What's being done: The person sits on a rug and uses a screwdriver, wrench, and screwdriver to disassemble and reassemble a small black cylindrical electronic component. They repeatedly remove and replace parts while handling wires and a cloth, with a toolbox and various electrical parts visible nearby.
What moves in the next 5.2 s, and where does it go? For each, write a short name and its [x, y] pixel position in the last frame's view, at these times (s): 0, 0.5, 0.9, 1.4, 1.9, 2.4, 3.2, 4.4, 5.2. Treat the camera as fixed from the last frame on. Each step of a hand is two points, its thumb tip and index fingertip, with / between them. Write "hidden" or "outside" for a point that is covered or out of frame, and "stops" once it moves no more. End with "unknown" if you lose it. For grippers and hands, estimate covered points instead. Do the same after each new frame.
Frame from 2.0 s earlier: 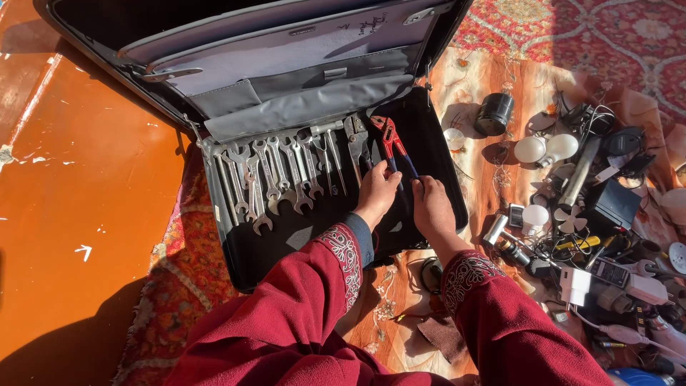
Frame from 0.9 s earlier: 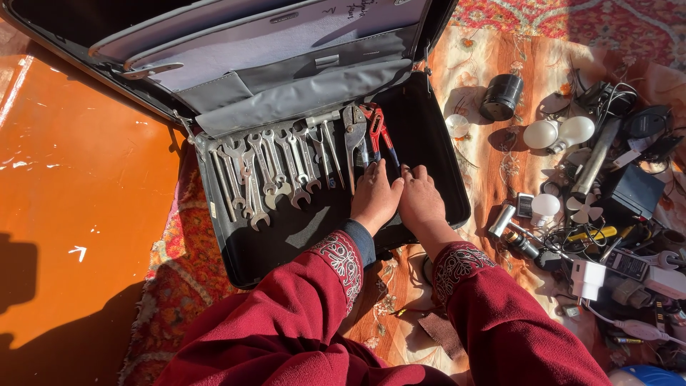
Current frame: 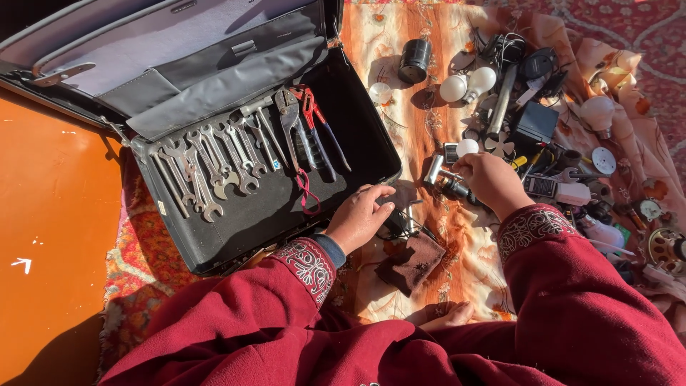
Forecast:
silver T-shaped socket wrench: [441, 172] [439, 170] [428, 153] [363, 196] [366, 203] [399, 226] [423, 242] [462, 297] [444, 288]
brown abrasive cloth: [413, 264] [413, 264] [413, 264] [413, 264] [415, 243] [450, 245] [499, 288] [507, 297] [462, 285]
left hand: [390, 206]/[393, 192] [404, 245]/[410, 234] [407, 214]/[402, 191] [350, 231]/[364, 228] [348, 233]/[364, 226] [373, 250]/[385, 253] [396, 262]/[401, 275] [422, 298]/[418, 312] [416, 289]/[419, 303]
right hand: [463, 172]/[460, 170] [450, 175]/[451, 175] [423, 169]/[424, 168] [392, 259]/[387, 224] [407, 237]/[410, 222] [462, 232]/[484, 207] [514, 250]/[531, 240] [519, 241]/[513, 208] [457, 269]/[456, 226]

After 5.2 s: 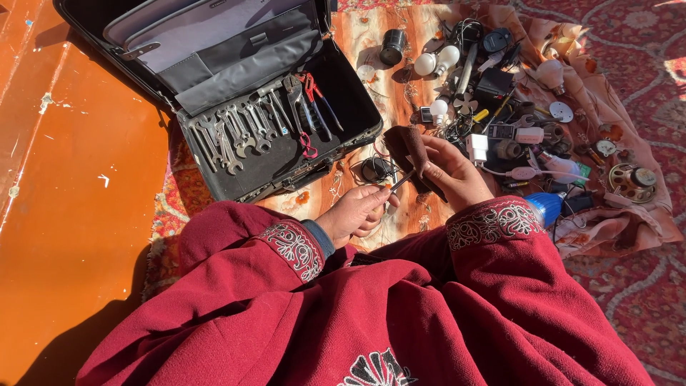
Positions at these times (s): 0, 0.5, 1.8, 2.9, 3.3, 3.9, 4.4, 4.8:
silver T-shaped socket wrench: [406, 178] [400, 172] [392, 173] [406, 156] [399, 169] [388, 155] [398, 182] [398, 169]
brown abrasive cloth: [409, 155] [407, 155] [413, 160] [434, 174] [425, 161] [426, 188] [418, 170] [428, 196]
left hand: [389, 190]/[393, 202] [383, 182]/[392, 193] [377, 180]/[387, 193] [380, 178]/[390, 177] [379, 186]/[385, 182] [367, 176]/[374, 171] [377, 194]/[377, 193] [372, 188]/[378, 181]
right hand: [417, 165]/[415, 135] [417, 161]/[426, 147] [405, 176]/[426, 166] [436, 165]/[440, 146] [430, 157]/[432, 139] [422, 182]/[425, 162] [419, 175]/[420, 150] [426, 192]/[427, 176]

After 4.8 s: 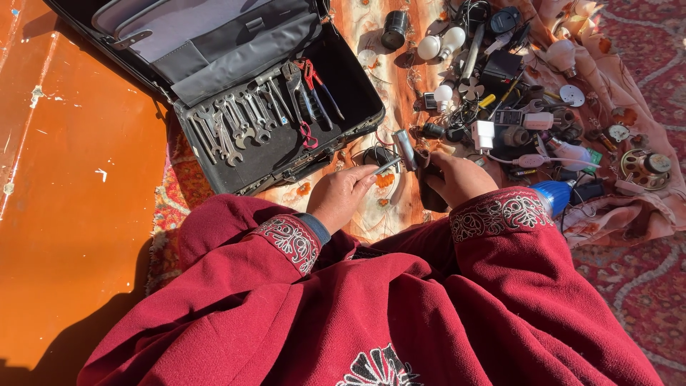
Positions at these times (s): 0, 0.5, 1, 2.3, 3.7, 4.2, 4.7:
silver T-shaped socket wrench: [399, 157] [402, 157] [391, 157] [405, 149] [383, 134] [401, 155] [405, 152]
brown abrasive cloth: [430, 184] [441, 143] [403, 172] [442, 150] [425, 156] [425, 155] [437, 154]
left hand: [372, 176]/[379, 170] [375, 174]/[383, 169] [367, 176]/[373, 175] [377, 170]/[389, 177] [359, 160]/[376, 165] [376, 172]/[384, 186] [377, 171]/[389, 176]
right hand: [428, 180]/[429, 163] [448, 138]/[456, 116] [413, 183]/[409, 163] [445, 141]/[455, 116] [424, 163]/[421, 145] [431, 149]/[426, 135] [445, 139]/[449, 123]

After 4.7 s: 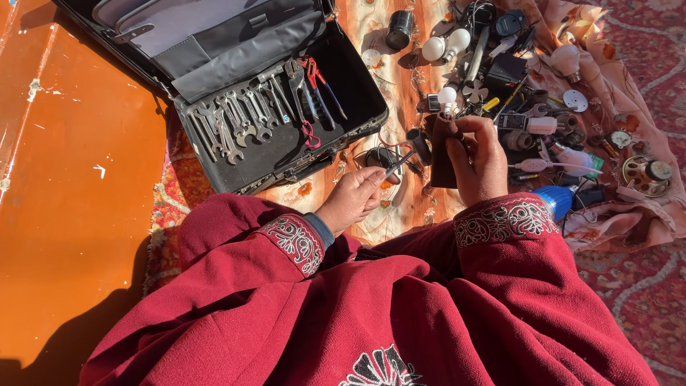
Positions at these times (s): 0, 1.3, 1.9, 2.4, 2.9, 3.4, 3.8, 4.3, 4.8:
silver T-shaped socket wrench: [412, 152] [407, 143] [405, 146] [394, 140] [399, 157] [382, 169] [368, 167] [352, 174] [369, 180]
brown abrasive cloth: [444, 155] [424, 186] [412, 151] [412, 175] [412, 194] [404, 183] [406, 181] [411, 177] [383, 203]
left hand: [383, 171]/[394, 176] [389, 167]/[401, 173] [392, 173]/[402, 178] [390, 170]/[396, 176] [402, 197]/[391, 197] [389, 176]/[389, 158] [367, 157]/[358, 156] [351, 151]/[345, 161] [372, 160]/[365, 167]
right hand: [452, 140]/[457, 124] [417, 172]/[424, 155] [414, 162]/[406, 146] [417, 151]/[416, 151] [398, 164]/[403, 160] [385, 191]/[392, 173] [392, 189]/[396, 172] [416, 154]/[412, 145] [371, 196]/[380, 196]

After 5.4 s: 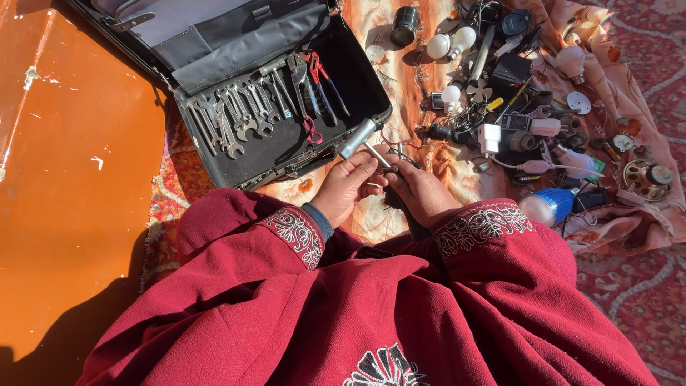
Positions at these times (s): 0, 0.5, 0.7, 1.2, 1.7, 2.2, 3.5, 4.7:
silver T-shaped socket wrench: [364, 145] [332, 125] [362, 142] [378, 156] [385, 170] [372, 155] [381, 157] [382, 148]
brown abrasive cloth: [396, 193] [411, 209] [413, 173] [399, 176] [413, 182] [429, 179] [405, 181] [436, 166]
left hand: [376, 162]/[385, 152] [331, 135]/[345, 135] [355, 157]/[367, 161] [369, 167]/[379, 173] [388, 179]/[390, 198] [365, 165]/[371, 164] [370, 170]/[377, 168] [369, 163]/[374, 158]
right hand: [378, 169]/[379, 170] [409, 201]/[412, 191] [410, 164]/[420, 142] [412, 186]/[404, 172] [407, 167]/[404, 153] [423, 165]/[424, 150] [405, 179]/[397, 163] [440, 147]/[444, 129]

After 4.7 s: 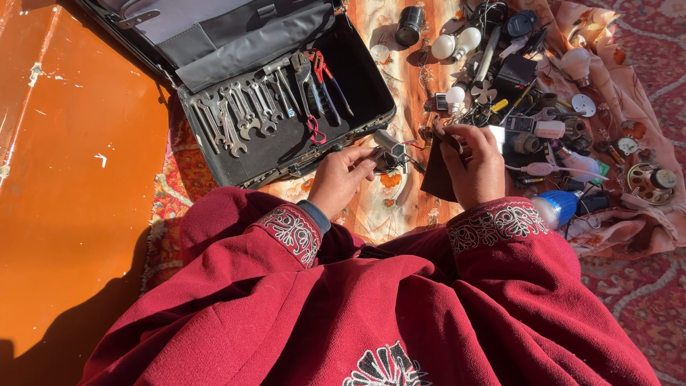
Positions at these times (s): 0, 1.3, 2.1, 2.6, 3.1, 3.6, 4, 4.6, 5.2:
silver T-shaped socket wrench: [386, 148] [385, 156] [385, 156] [399, 164] [387, 154] [388, 156] [386, 158] [387, 150] [388, 152]
brown abrasive cloth: [439, 166] [416, 191] [417, 190] [430, 175] [415, 190] [415, 185] [406, 187] [407, 167] [404, 162]
left hand: [373, 162]/[378, 157] [368, 177]/[374, 170] [368, 167]/[373, 160] [385, 174]/[391, 165] [369, 167]/[375, 158] [373, 166]/[380, 164] [375, 170]/[381, 166] [380, 168]/[387, 166] [383, 170]/[390, 167]
right hand: [444, 148]/[449, 130] [412, 175]/[396, 166] [412, 169]/[404, 153] [422, 160]/[423, 141] [406, 169]/[403, 149] [414, 170]/[418, 151] [403, 168]/[405, 149] [411, 166]/[398, 155] [412, 167]/[396, 159]

